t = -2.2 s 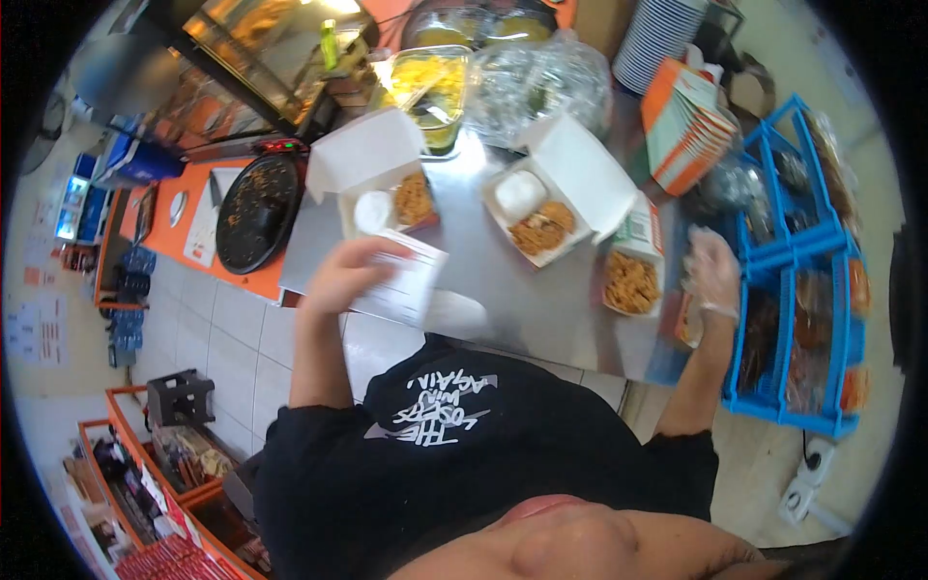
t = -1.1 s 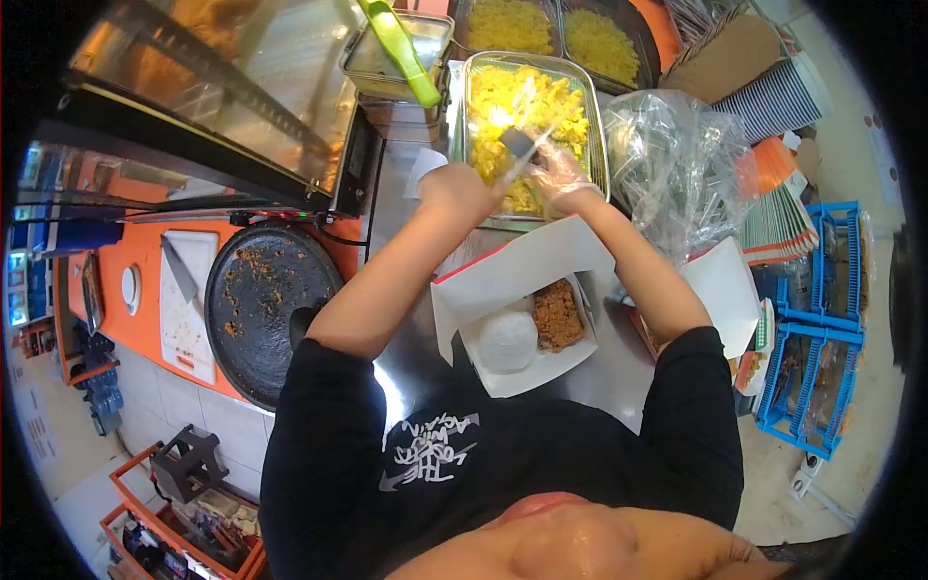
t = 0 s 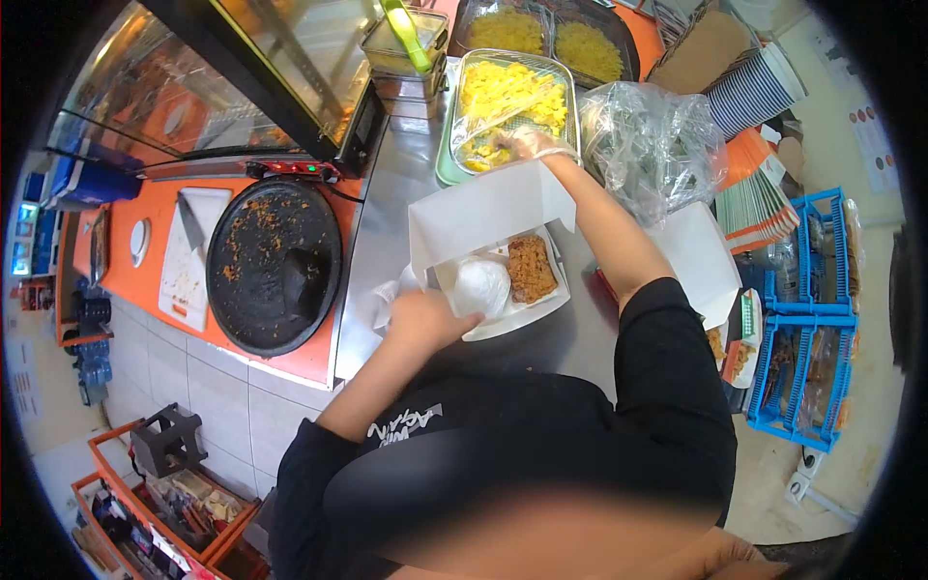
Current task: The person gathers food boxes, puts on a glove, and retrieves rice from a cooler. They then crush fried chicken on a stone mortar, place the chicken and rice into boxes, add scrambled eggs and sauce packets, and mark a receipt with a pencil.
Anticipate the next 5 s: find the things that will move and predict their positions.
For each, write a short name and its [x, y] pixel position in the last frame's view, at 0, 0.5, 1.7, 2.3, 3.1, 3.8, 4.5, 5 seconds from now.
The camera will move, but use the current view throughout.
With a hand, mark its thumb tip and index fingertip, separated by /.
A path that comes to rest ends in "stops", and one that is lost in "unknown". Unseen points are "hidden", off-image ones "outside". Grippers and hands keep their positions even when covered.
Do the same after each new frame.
white paper receipt: [392, 297] [423, 270] [448, 203] [432, 203] [394, 238] [334, 227] [499, 218] [503, 220]
red cardboard meal box: [496, 264] [502, 242] [514, 243] stops
black serving scoop: hidden [561, 168] [507, 116] [542, 140] [651, 299] [532, 128] stops
clear plastic wrap sheet: [505, 113] [505, 113] [475, 104] [503, 100] stops
left hand: [469, 312]/[431, 311] [476, 292]/[447, 290] [467, 153]/[453, 165] [441, 159]/[429, 178] [380, 212]/[385, 223] [325, 242]/[314, 203] [509, 259]/[474, 182] [496, 243]/[473, 165]
right hand: [508, 154]/[502, 128] [553, 167]/[544, 142] [506, 118]/[505, 100] [533, 129]/[522, 117] [648, 299]/[665, 271] [680, 153]/[678, 146] [669, 161]/[675, 154] [689, 137]/[697, 137]

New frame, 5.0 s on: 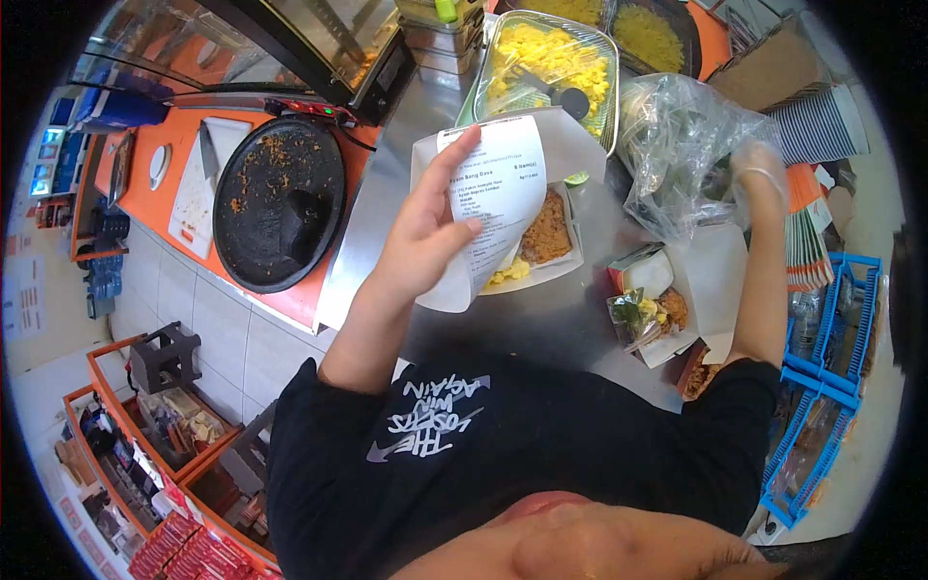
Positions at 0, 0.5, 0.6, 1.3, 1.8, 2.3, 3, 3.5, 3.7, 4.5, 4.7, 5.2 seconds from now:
white paper receipt: [493, 196] [452, 200] [443, 199] [413, 224] [415, 288] [545, 354] [420, 380] [232, 332] [254, 300] [709, 127] [630, 43] [612, 3]
green sauce packet: hidden [560, 253] [512, 266] stops
orange-brown sauce packet: hidden hidden hidden hidden hidden hidden [783, 423] [687, 282] [670, 268] stops
left hand: [479, 221]/[471, 128] [400, 173]/[433, 121] [386, 171]/[424, 122] [347, 201]/[382, 144] [387, 283]/[364, 209] [508, 397]/[497, 333] [377, 429]/[325, 362] [202, 354]/[182, 313] [244, 312]/[235, 279] [692, 189]/[728, 125] [639, 51]/outside [617, 11]/outside
right hand: [739, 150]/[748, 153] [590, 224]/[608, 196] [591, 244]/[612, 220] [632, 305]/[631, 305] [777, 466]/[772, 471] [795, 457]/[798, 459] [792, 426]/[794, 414] [709, 294]/[707, 286] [594, 278]/[594, 242] [702, 396]/[726, 352] [772, 294]/[765, 282] [671, 245]/[664, 238]

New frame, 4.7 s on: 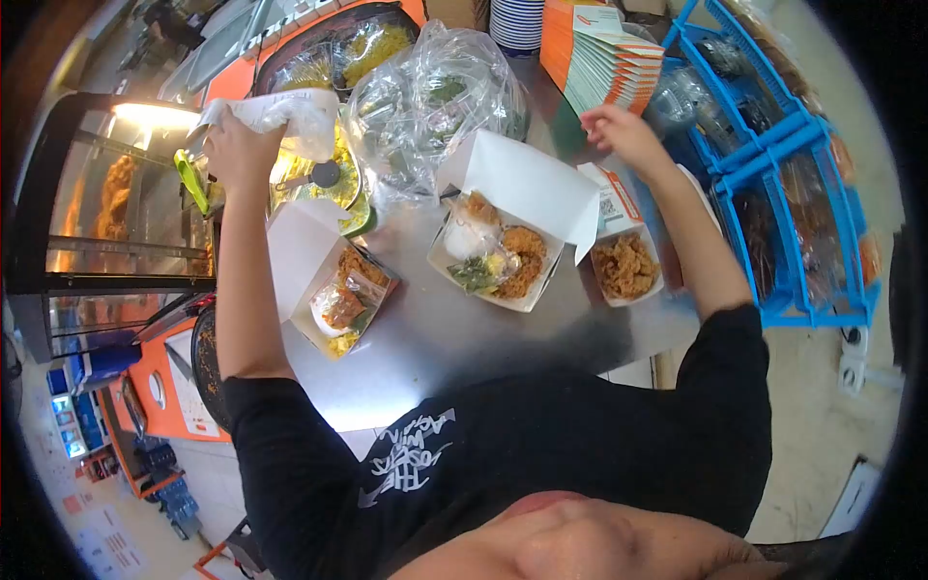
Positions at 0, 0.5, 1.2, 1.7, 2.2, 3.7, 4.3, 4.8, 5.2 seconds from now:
white paper receipt: [283, 116] [243, 116] [391, 367] [383, 376] [383, 372] [384, 384] [393, 378] stops
dark green pencil: hidden hidden [627, 103] [375, 406] [373, 415] [418, 421] [384, 433] [416, 429] [404, 431]
left hand: [285, 117]/[247, 105] [243, 122]/[226, 111] [394, 376]/[372, 353] [405, 390]/[373, 354] [407, 393]/[375, 354] [402, 385]/[377, 353] [415, 407]/[396, 363] unknown
right hand: [589, 133]/[575, 132] [480, 190]/[477, 189] [578, 118]/[566, 103] [400, 365]/[400, 359] [407, 375]/[410, 370] [447, 412]/[455, 410] [414, 393]/[420, 391] [440, 387]/[444, 386] [431, 390]/[436, 390]

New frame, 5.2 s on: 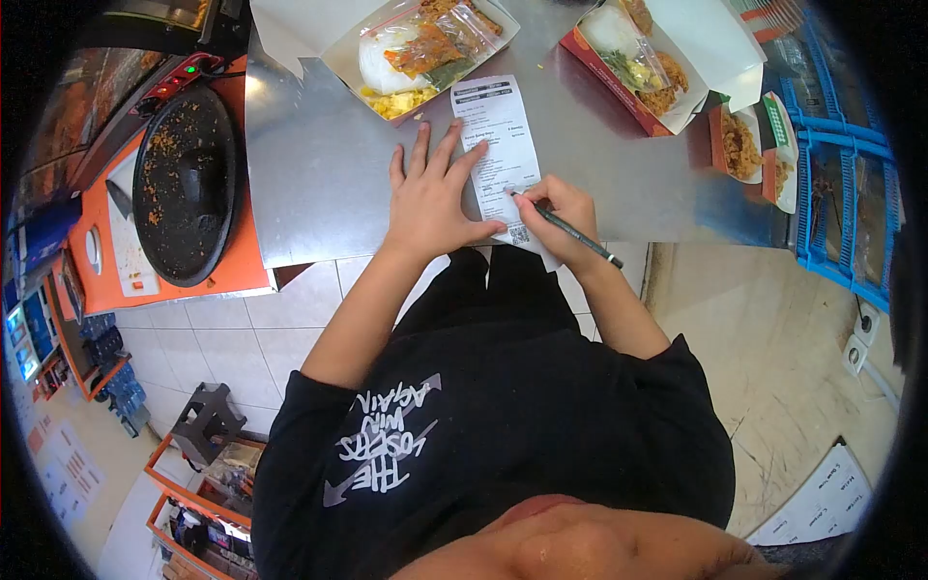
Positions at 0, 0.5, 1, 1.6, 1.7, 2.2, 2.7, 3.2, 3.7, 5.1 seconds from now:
white paper receipt: [499, 157] [517, 175] [609, 164] [724, 36] stops
red cardboard meal box: [413, 46] [413, 46] [413, 46] [413, 46] [413, 46] [413, 46] [413, 46] [413, 46] [413, 46] [502, 160]
red cardboard meal box: [652, 61] [652, 61] [644, 49] [639, 136] [636, 135] [633, 135] [652, 135] [646, 158] [640, 162] [660, 96]
orange-brown sauce packet: [638, 17] [638, 17] [638, 17] [638, 17] [638, 17] [651, 102] [673, 158] hidden hidden hidden
dark green pencil: [567, 229] [552, 7] stops
left hand: [493, 226]/[482, 148] [496, 226]/[498, 155] [573, 233]/[572, 171] [589, 94]/[586, 57] [608, 115]/[621, 90] [650, 111]/[654, 106] [669, 68]/[665, 47] [627, 126]/[605, 123] [646, 192]/[675, 144] [384, 126]/[362, 99]
right hand: [524, 200]/[532, 201] [561, 119]/[563, 106] [674, 117]/[663, 115] [698, 203]/[690, 187] [695, 196]/[687, 184] [699, 192]/[695, 171] [741, 159]/[739, 139] [740, 175]/[718, 164] [687, 214]/[691, 169] [593, 78]/[593, 55]

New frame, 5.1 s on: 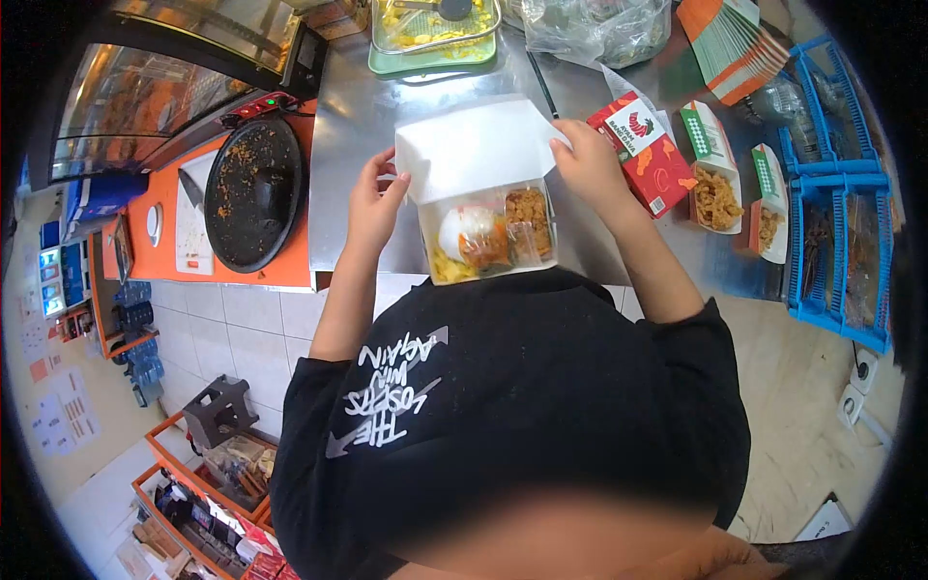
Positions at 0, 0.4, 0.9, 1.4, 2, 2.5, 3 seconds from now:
red cardboard meal box: [486, 210] [494, 229] [493, 231] [501, 212] [687, 128] stops
larger green and white snack box: [710, 171] [710, 171] [710, 171] [710, 171] [710, 173] [672, 227] [660, 244]
left hand: [404, 181]/[393, 159] [413, 237]/[422, 236] [466, 262]/[473, 212] [459, 259]/[481, 237] [672, 244]/[682, 215] [687, 201]/[675, 169] [651, 240]/[667, 223]
right hand: [556, 149]/[559, 130] [569, 205]/[560, 210] [536, 256]/[520, 215] [520, 257]/[482, 193] [728, 141]/[746, 121] [728, 219]/[725, 208] [686, 278]/[686, 224]

